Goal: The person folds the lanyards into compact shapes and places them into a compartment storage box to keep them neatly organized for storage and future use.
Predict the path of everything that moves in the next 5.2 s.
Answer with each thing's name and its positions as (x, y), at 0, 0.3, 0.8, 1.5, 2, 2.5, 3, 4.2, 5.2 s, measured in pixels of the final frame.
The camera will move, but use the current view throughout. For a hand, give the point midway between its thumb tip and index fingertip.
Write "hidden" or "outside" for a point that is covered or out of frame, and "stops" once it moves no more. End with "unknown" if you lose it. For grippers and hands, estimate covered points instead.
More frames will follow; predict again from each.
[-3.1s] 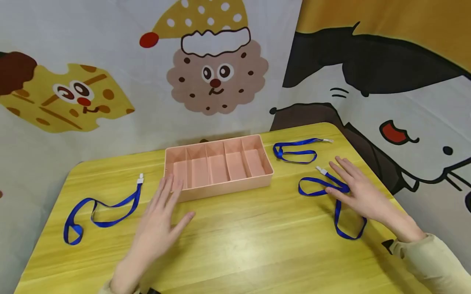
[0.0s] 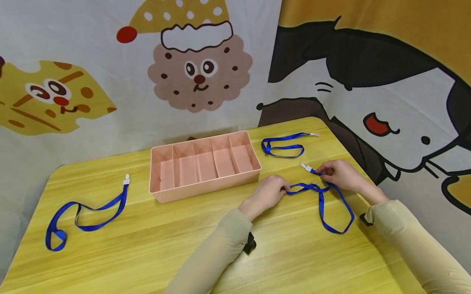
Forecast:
blue lanyard with white clip: (321, 191) (315, 192) (295, 198) (260, 209) (239, 217) (233, 217) (230, 218) (217, 215) (218, 205)
left hand: (289, 192) (281, 193) (257, 199) (215, 208) (190, 210) (186, 207) (182, 207) (174, 212) (214, 210)
right hand: (321, 176) (319, 178) (305, 184) (274, 192) (251, 203) (245, 206) (242, 205) (253, 196) (233, 177)

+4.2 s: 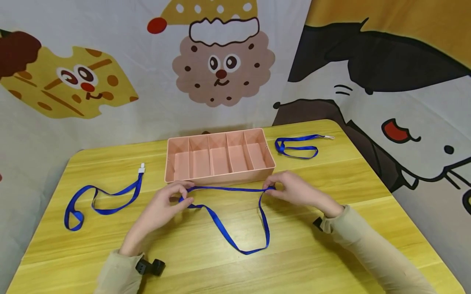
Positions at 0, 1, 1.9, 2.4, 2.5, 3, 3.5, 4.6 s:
blue lanyard with white clip: (232, 209) (235, 199) (231, 186) (233, 171) (233, 171) (231, 168) (229, 167) (234, 168)
left hand: (189, 203) (228, 204) (243, 185) (230, 182) (227, 183) (217, 178) (207, 176) (217, 177)
right hand: (267, 193) (251, 173) (260, 157) (268, 147) (268, 149) (273, 150) (278, 151) (291, 142)

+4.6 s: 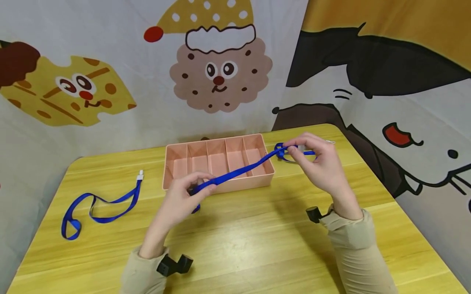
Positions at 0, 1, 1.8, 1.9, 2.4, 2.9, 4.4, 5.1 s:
blue lanyard with white clip: (232, 175) (235, 175) (235, 175) (235, 174) (238, 179) (239, 179) (238, 186) (219, 185)
left hand: (215, 184) (221, 186) (215, 190) (213, 189) (216, 191) (226, 190) (227, 196) (211, 190)
right hand: (289, 148) (296, 145) (297, 145) (299, 145) (301, 145) (300, 144) (288, 146) (255, 172)

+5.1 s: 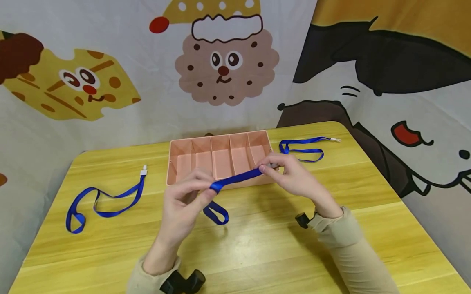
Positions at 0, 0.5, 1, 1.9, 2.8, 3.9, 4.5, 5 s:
blue lanyard with white clip: (224, 184) (220, 192) (221, 194) (222, 188) (220, 188) (237, 168) (236, 172) (233, 170)
left hand: (218, 190) (218, 189) (219, 186) (224, 179) (224, 175) (238, 177) (239, 181) (239, 181)
right hand: (260, 170) (240, 185) (228, 200) (227, 190) (224, 189) (241, 163) (238, 162) (235, 160)

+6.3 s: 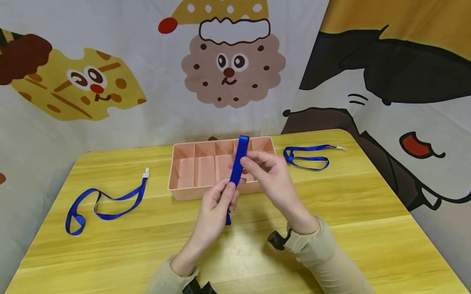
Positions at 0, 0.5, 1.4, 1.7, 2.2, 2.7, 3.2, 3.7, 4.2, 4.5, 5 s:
left hand: (240, 183) (242, 184) (240, 185) (239, 187) (238, 185) (233, 184) (232, 185) (234, 189) (228, 186) (226, 184) (232, 184)
right hand: (239, 159) (241, 153) (243, 149) (250, 141) (258, 142) (250, 150) (243, 169) (243, 177) (240, 175) (233, 173) (239, 167)

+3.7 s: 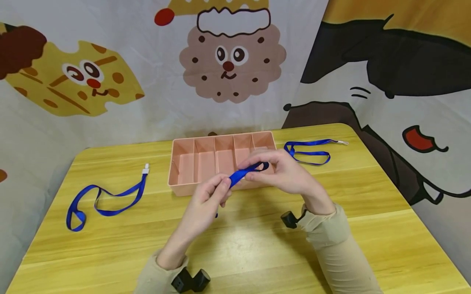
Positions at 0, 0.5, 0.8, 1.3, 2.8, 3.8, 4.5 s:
blue lanyard with white clip: (235, 178) (229, 175) (227, 174) (230, 176) (222, 182) (224, 179) (215, 187)
left hand: (233, 186) (228, 182) (226, 180) (231, 180) (220, 178) (223, 179) (211, 174)
right hand: (243, 174) (239, 171) (233, 169) (238, 163) (229, 167) (234, 163) (220, 182)

